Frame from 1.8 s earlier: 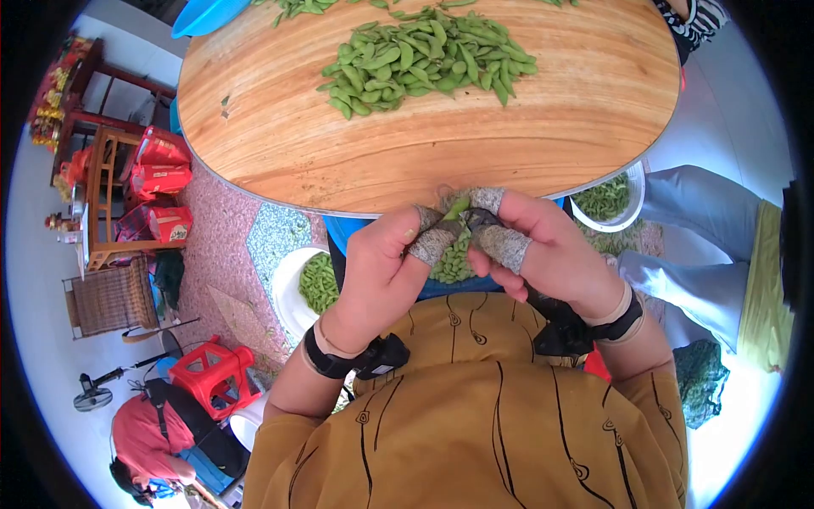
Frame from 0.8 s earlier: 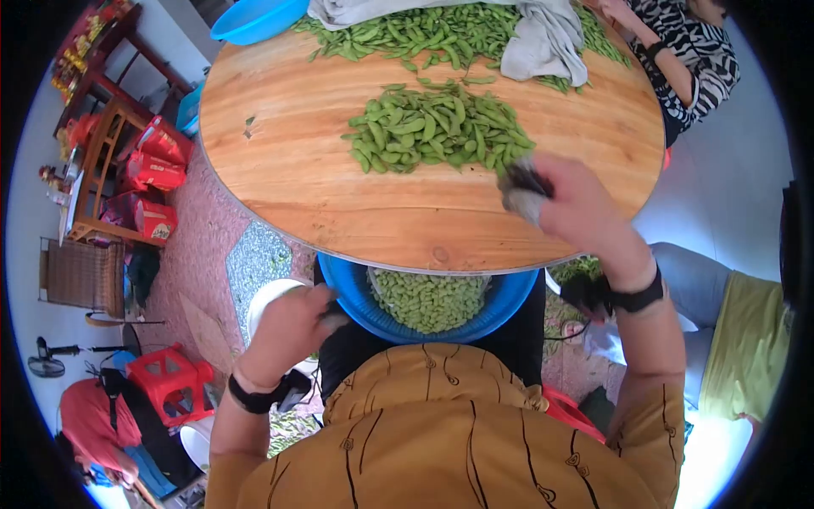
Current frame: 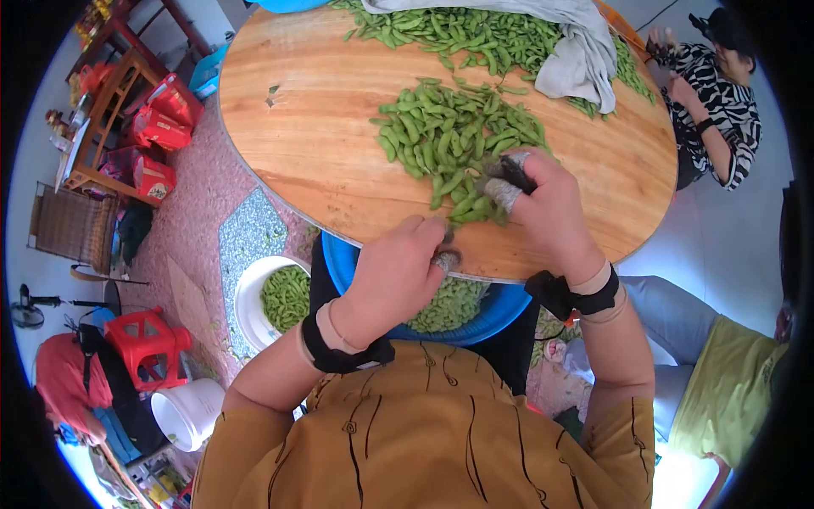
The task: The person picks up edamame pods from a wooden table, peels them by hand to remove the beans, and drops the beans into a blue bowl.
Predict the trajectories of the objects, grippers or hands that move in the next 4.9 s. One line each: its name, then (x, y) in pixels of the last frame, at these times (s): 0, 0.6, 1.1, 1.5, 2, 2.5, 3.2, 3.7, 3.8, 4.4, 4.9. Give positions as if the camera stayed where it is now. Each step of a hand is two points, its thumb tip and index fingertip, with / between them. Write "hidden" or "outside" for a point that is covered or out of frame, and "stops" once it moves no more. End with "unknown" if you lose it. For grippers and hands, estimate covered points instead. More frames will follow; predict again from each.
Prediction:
green edamame pod: hidden hidden (498, 242) (483, 259) (483, 296) (466, 290) (459, 298) (419, 287) (395, 284) hidden hidden
green edamame pod: hidden hidden (468, 228) (468, 228) (468, 228) (468, 228) (468, 228) (468, 228) (468, 228) (440, 272) (440, 274)
left hand: (425, 262)/(436, 236) (425, 247)/(437, 220) (479, 271)/(487, 264) (455, 284)/(481, 276) (467, 309)/(473, 306) (450, 305)/(441, 301) (432, 319)/(449, 311) (405, 296)/(423, 283) (384, 291)/(399, 278) (436, 299)/(455, 291) (422, 296)/(438, 283)
right hand: (493, 192)/(504, 172) (515, 204)/(532, 194) (515, 259)/(529, 233) (504, 302)/(494, 257) (502, 312)/(480, 291) (488, 314)/(471, 295) (468, 318)/(482, 301) (486, 308)/(491, 290) (490, 275)/(497, 256) (455, 310)/(459, 288) (474, 320)/(461, 285)

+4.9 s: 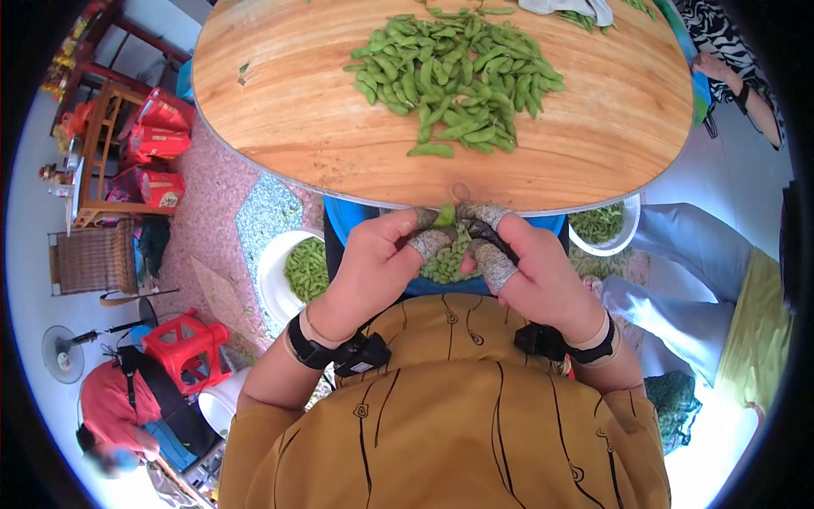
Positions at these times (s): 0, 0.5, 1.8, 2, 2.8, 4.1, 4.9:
green edamame pod: (445, 216) (460, 230) (458, 243) (448, 251) (447, 243) hidden hidden
green edamame pod: (431, 150) (431, 150) (431, 150) (431, 150) (431, 150) (442, 220) (449, 232)
left hand: (428, 244)/(445, 227) (431, 244)/(436, 239) (421, 273)/(457, 258) (410, 266)/(442, 251) (419, 265)/(442, 246) (424, 248)/(451, 228) (428, 254)/(429, 238)
right hand: (490, 265)/(469, 225) (491, 253)/(467, 235) (476, 267)/(490, 247) (481, 262)/(495, 248) (471, 258)/(480, 239) (478, 256)/(457, 207) (481, 264)/(457, 245)

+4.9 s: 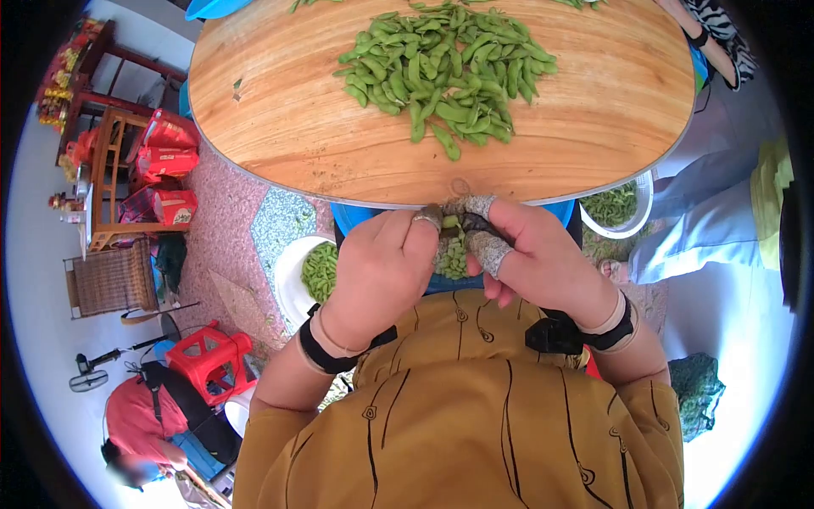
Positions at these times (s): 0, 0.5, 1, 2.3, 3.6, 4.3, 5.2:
green edamame pod: (450, 224) (453, 236) (463, 252) (440, 250) hidden hidden hidden
green edamame pod: (446, 143) (446, 143) (446, 143) (446, 143) (432, 142) (428, 217) (446, 235)
left hand: (430, 248)/(429, 232) (435, 242)/(463, 247) (449, 273)/(463, 269) (418, 280)/(444, 255) (298, 270)/(299, 246) (415, 245)/(426, 221) (436, 264)/(438, 259)
right hand: (482, 254)/(457, 236) (505, 259)/(475, 247) (479, 256)/(480, 229) (496, 263)/(506, 244) (453, 164)/(448, 147) (482, 227)/(472, 190) (473, 247)/(449, 242)

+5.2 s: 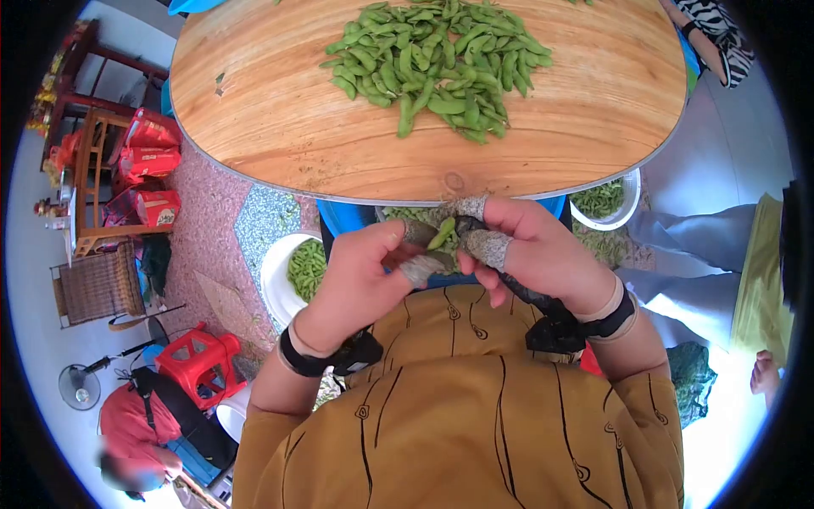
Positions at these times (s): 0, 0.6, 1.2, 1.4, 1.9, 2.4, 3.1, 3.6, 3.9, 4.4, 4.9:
green edamame pod: hidden hidden hidden hidden hidden hidden (512, 143) (464, 179) (474, 192) (467, 220) (453, 225)
left hand: (432, 264)/(434, 258) (425, 236)/(434, 226) (399, 262)/(419, 239) (420, 281)/(414, 240) (316, 279)/(321, 270) (359, 257)/(359, 246) (480, 168)/(505, 155) (465, 210)/(475, 191) (437, 235)/(469, 214) (447, 256)/(456, 230) (417, 251)/(422, 240)
right hand: (472, 245)/(445, 241) (476, 249)/(450, 234) (479, 258)/(487, 237) (460, 261)/(472, 249) (466, 248)/(460, 229) (515, 101)/(532, 90) (531, 110)/(529, 95) (537, 215)/(511, 191) (526, 242)/(492, 208) (502, 237)/(470, 220) (484, 238)/(456, 231)

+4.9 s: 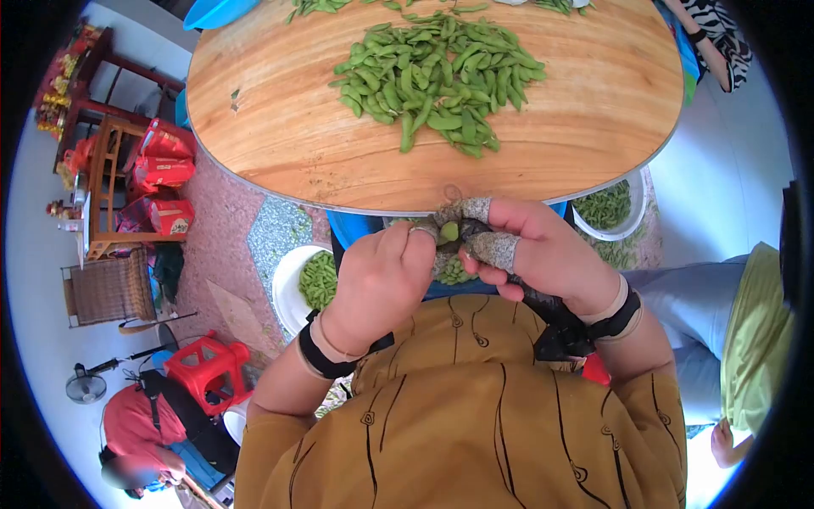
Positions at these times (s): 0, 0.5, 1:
green edamame pod: (449, 232) (455, 258) (433, 259)
left hand: (417, 257)/(421, 247) (421, 267)/(444, 262) (415, 271)/(435, 267)
right hand: (476, 243)/(450, 237) (481, 258)/(454, 251) (480, 264)/(491, 247)

